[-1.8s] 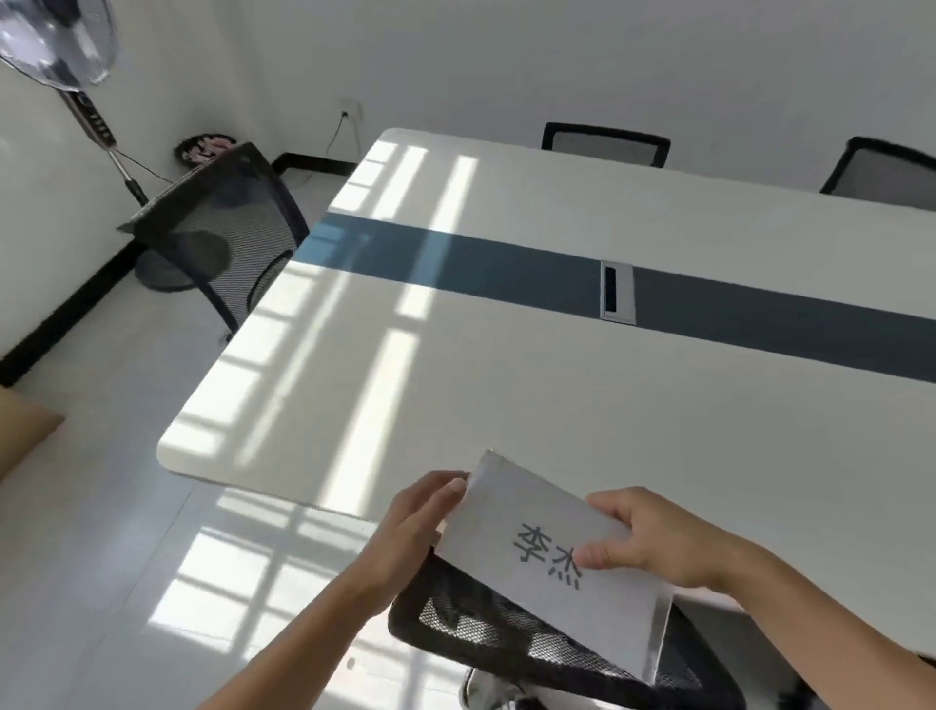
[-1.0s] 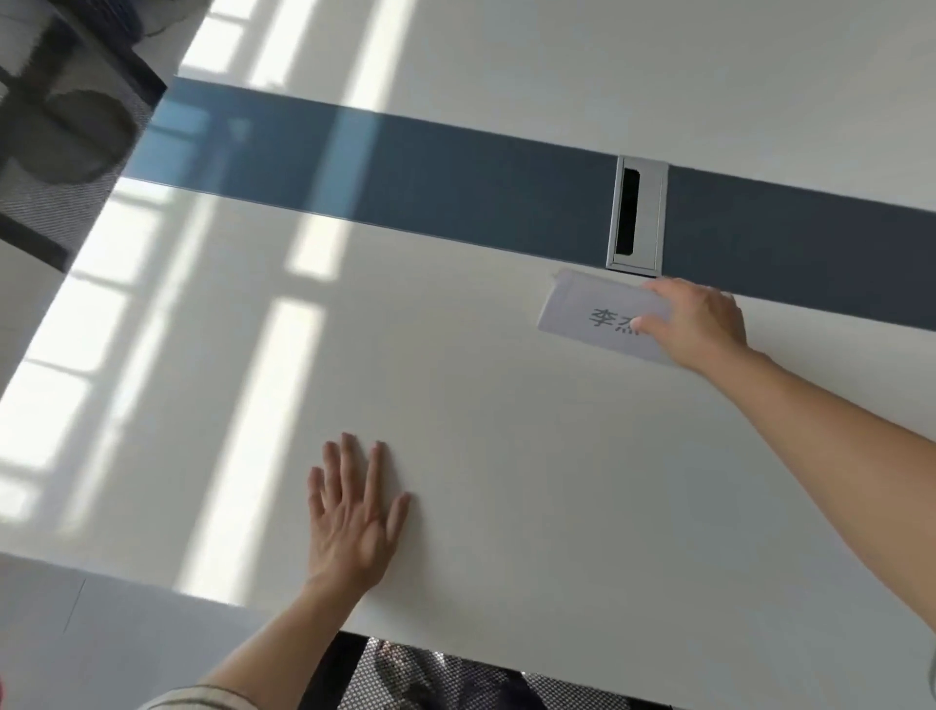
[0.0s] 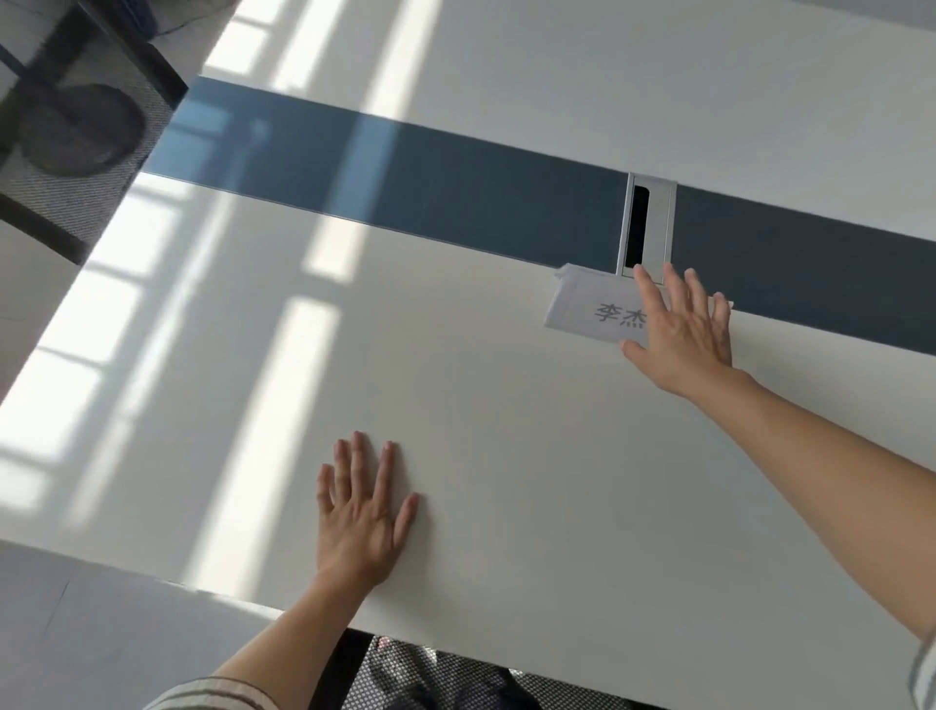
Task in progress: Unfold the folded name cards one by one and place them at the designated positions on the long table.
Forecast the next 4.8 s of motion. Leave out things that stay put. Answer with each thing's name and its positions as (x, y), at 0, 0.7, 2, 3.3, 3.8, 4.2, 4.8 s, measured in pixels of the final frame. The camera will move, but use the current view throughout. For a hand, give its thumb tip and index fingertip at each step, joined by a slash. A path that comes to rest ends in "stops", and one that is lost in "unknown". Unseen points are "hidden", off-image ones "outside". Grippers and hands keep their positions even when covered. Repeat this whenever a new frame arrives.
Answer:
left hand: (412, 496)/(383, 447) (273, 693)/(290, 679) outside unknown
right hand: (625, 343)/(642, 271) (632, 706)/(626, 688) unknown

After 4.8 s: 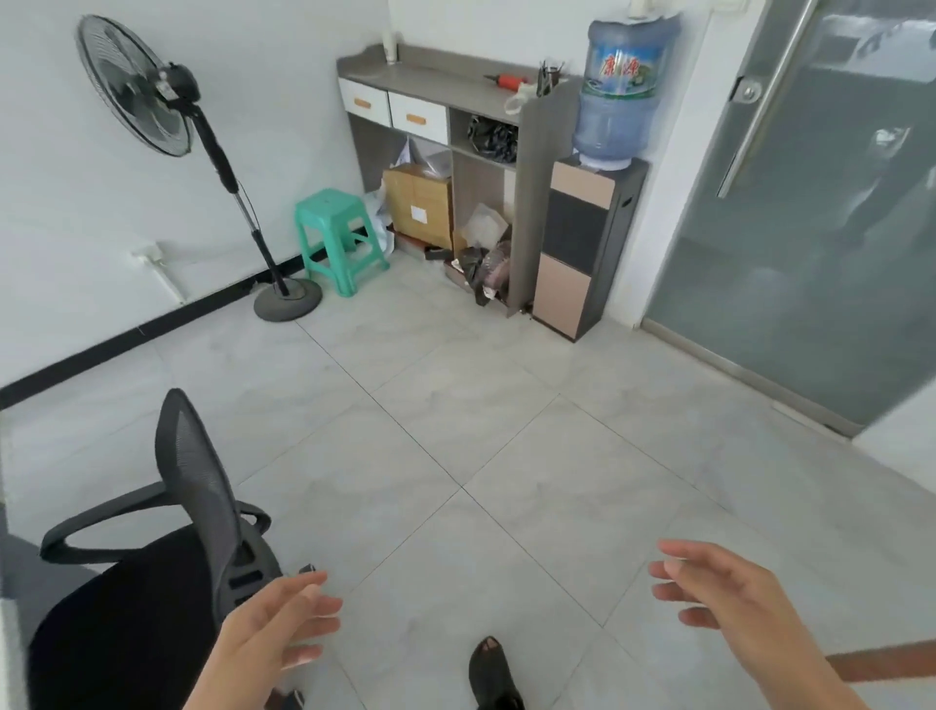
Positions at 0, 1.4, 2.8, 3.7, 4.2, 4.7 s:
left hand: (315, 590)/(334, 580) (149, 241)/(154, 241) outside outside outside outside
right hand: (671, 568)/(658, 554) (266, 173)/(270, 180) outside outside outside outside

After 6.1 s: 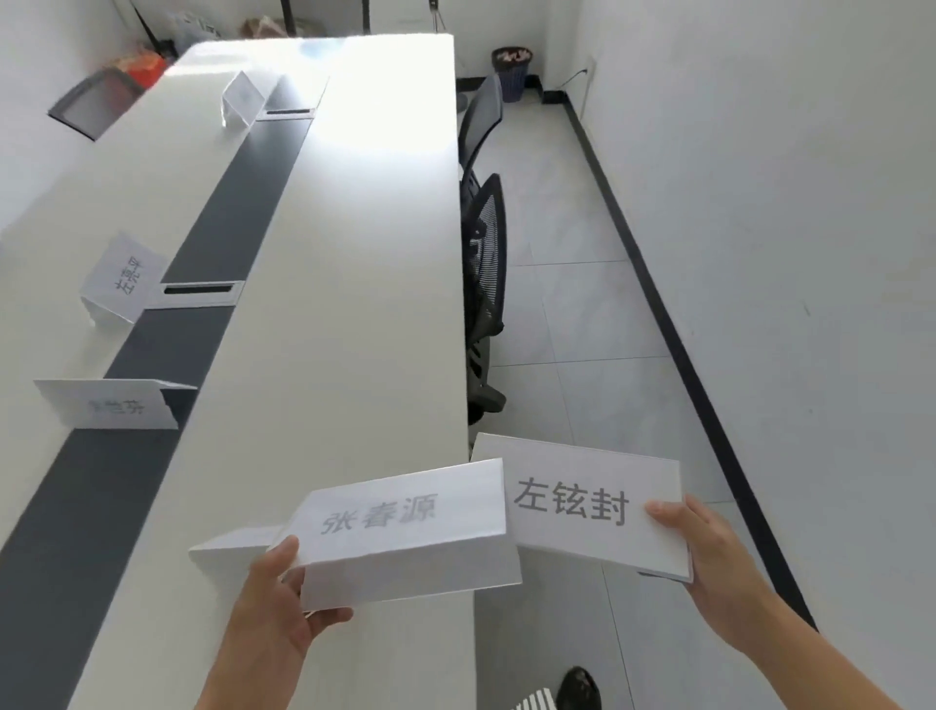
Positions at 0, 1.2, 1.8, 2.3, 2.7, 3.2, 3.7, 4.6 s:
white name card 张春源: (398, 527) (542, 209) (481, 187) (378, 225) (322, 230) (297, 264) (279, 289) (264, 278)
white name card 左铉封: (579, 504) (687, 178) (557, 110) (458, 117) (406, 132) (382, 150) (371, 159) (385, 145)
left hand: (300, 541)/(327, 521) (518, 171)/(525, 182) (471, 176)/(491, 149) (385, 214)/(380, 217) (326, 212)/(319, 225) (303, 260)/(277, 265) (269, 287)/(243, 280) (277, 256)/(239, 236)
right hand: (644, 510)/(622, 498) (723, 190)/(702, 201) (579, 106)/(570, 113) (470, 108)/(467, 108) (412, 119)/(413, 129) (391, 141)/(386, 149) (383, 148)/(379, 161) (402, 136)/(395, 149)

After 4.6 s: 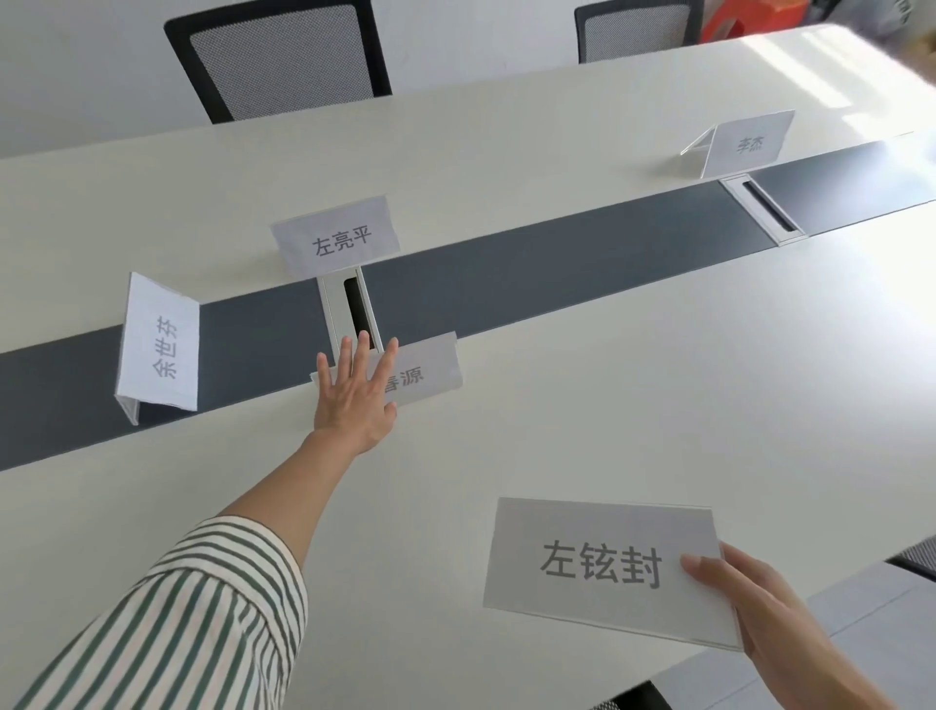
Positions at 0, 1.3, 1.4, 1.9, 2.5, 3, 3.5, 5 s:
white name card 张春源: (392, 376) hidden hidden hidden hidden (454, 365) stops
white name card 左铉封: (607, 568) outside outside outside outside outside outside (879, 233)
left hand: (391, 397)/(388, 336) outside outside outside outside outside outside (887, 252)/(890, 204)
right hand: (678, 588)/(652, 555) outside outside outside outside outside outside outside

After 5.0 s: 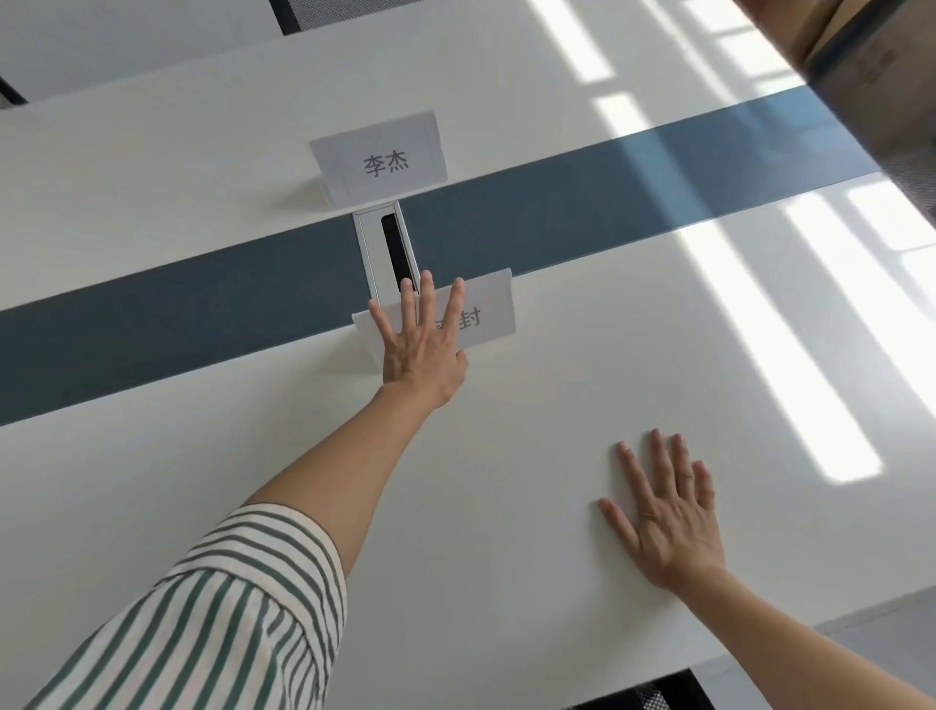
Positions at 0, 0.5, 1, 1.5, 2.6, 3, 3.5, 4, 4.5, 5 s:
left hand: (459, 345)/(453, 276) (456, 349)/(450, 308) (444, 708)/(447, 677) unknown
right hand: (608, 495)/(630, 445) (605, 498)/(628, 439) (682, 624)/(667, 618) outside unknown

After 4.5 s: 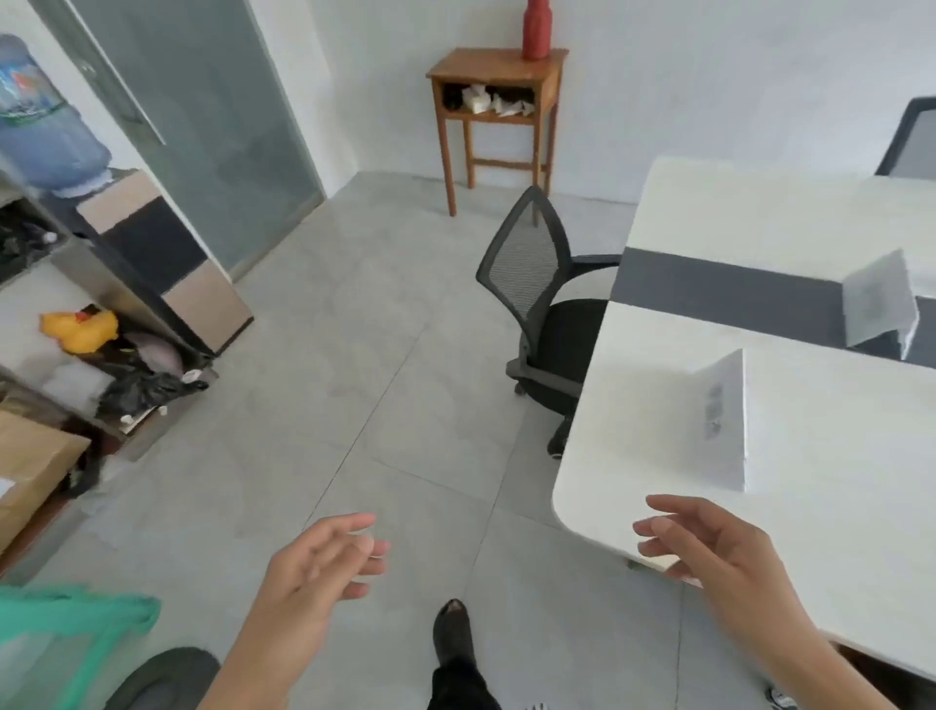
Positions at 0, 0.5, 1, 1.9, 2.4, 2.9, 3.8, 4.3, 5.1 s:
white name card 李国杰: (720, 416) (720, 416) (723, 419) (589, 340) (524, 512) outside hidden hidden hidden
left hand: (361, 546)/(377, 529) (488, 338)/(501, 335) (544, 318)/(554, 320) (541, 246)/(556, 270) (515, 388)/(535, 420) outside unknown
right hand: (660, 527)/(648, 510) (679, 452)/(681, 440) (705, 444)/(751, 451) (625, 376)/(628, 360) (553, 597)/(571, 565) outside unknown

